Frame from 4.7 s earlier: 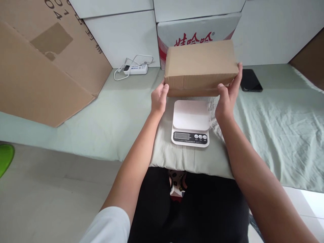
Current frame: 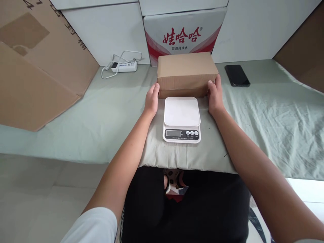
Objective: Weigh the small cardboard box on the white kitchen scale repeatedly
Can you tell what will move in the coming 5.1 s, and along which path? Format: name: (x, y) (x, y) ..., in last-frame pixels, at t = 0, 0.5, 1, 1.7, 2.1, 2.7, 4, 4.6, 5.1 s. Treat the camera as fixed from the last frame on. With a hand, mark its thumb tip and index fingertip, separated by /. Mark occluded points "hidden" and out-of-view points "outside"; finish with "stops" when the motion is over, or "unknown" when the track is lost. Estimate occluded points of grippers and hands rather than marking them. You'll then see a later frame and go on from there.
small brown cardboard box: (186, 75) (186, 75) (186, 75) (189, 68) (191, 93) (189, 95) (191, 96) (190, 96) (190, 68)
left hand: (157, 82)/(164, 83) (158, 82)/(165, 83) (158, 80)/(164, 82) (156, 82)/(161, 75) (153, 113)/(156, 97) (153, 117)/(157, 99) (152, 117)/(156, 99) (153, 118)/(156, 98) (156, 80)/(160, 70)
right hand: (208, 83)/(207, 70) (207, 81)/(206, 71) (200, 90)/(207, 70) (210, 83)/(225, 59) (218, 112)/(231, 88) (218, 113)/(229, 89) (222, 113)/(231, 88) (222, 113)/(231, 88) (215, 81)/(229, 55)

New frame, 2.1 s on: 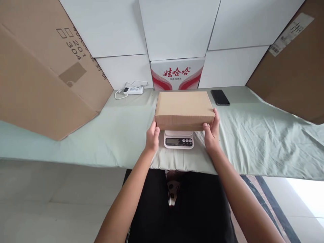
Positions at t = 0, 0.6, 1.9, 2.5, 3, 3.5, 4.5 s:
small brown cardboard box: (184, 111) (183, 112) (184, 113) (184, 112) (183, 94) (180, 99) (180, 99)
left hand: (157, 125)/(159, 113) (157, 127)/(160, 115) (157, 127)/(158, 114) (157, 128)/(159, 114) (160, 103)/(162, 95) (150, 101)/(149, 98) (154, 103)/(157, 100)
right hand: (203, 123)/(212, 107) (203, 125)/(210, 108) (206, 124)/(211, 107) (206, 124)/(211, 107) (199, 103)/(207, 86) unknown

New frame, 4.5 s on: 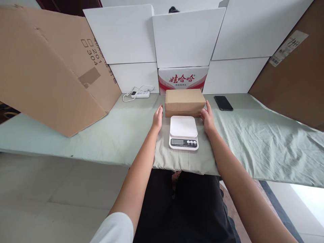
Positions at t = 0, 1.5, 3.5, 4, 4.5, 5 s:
small brown cardboard box: (185, 103) (190, 115) (182, 102) stops
left hand: (161, 106)/(163, 104) (160, 127)/(163, 117) (162, 108)/(165, 105) (162, 108)/(165, 105) (163, 108)/(165, 105) (164, 106)/(164, 103)
right hand: (201, 109)/(205, 101) (209, 129)/(220, 112) (195, 109)/(202, 99) stops

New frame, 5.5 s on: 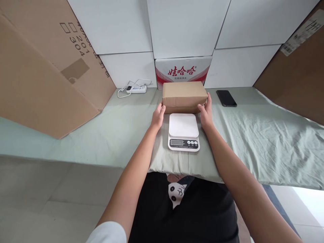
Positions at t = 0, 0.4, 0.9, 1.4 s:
small brown cardboard box: (184, 97) (192, 108) (191, 114) (191, 114)
left hand: (164, 103)/(166, 99) (159, 128)/(162, 113) (158, 130)/(159, 116) (153, 129)/(157, 116)
right hand: (197, 103)/(205, 91) (210, 127)/(226, 105) (210, 129)/(224, 111) (214, 128)/(221, 110)

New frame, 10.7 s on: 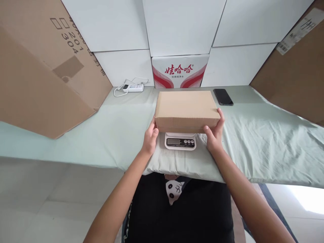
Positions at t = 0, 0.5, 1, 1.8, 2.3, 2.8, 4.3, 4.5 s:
small brown cardboard box: (187, 112) (187, 112) (186, 112) (186, 112) (189, 108) (186, 95) (183, 98) (183, 93)
left hand: (157, 127)/(159, 113) (157, 127)/(159, 113) (154, 127)/(151, 111) (157, 126)/(158, 113) (156, 123)/(160, 109) (160, 98)/(164, 99) (160, 103)/(162, 106) (158, 104)/(159, 106)
right hand: (201, 128)/(216, 108) (202, 127)/(214, 109) (210, 125)/(219, 107) (212, 125)/(215, 109) (212, 122)/(221, 101) (199, 102)/(207, 90) (198, 104)/(203, 93) (203, 103)/(207, 90)

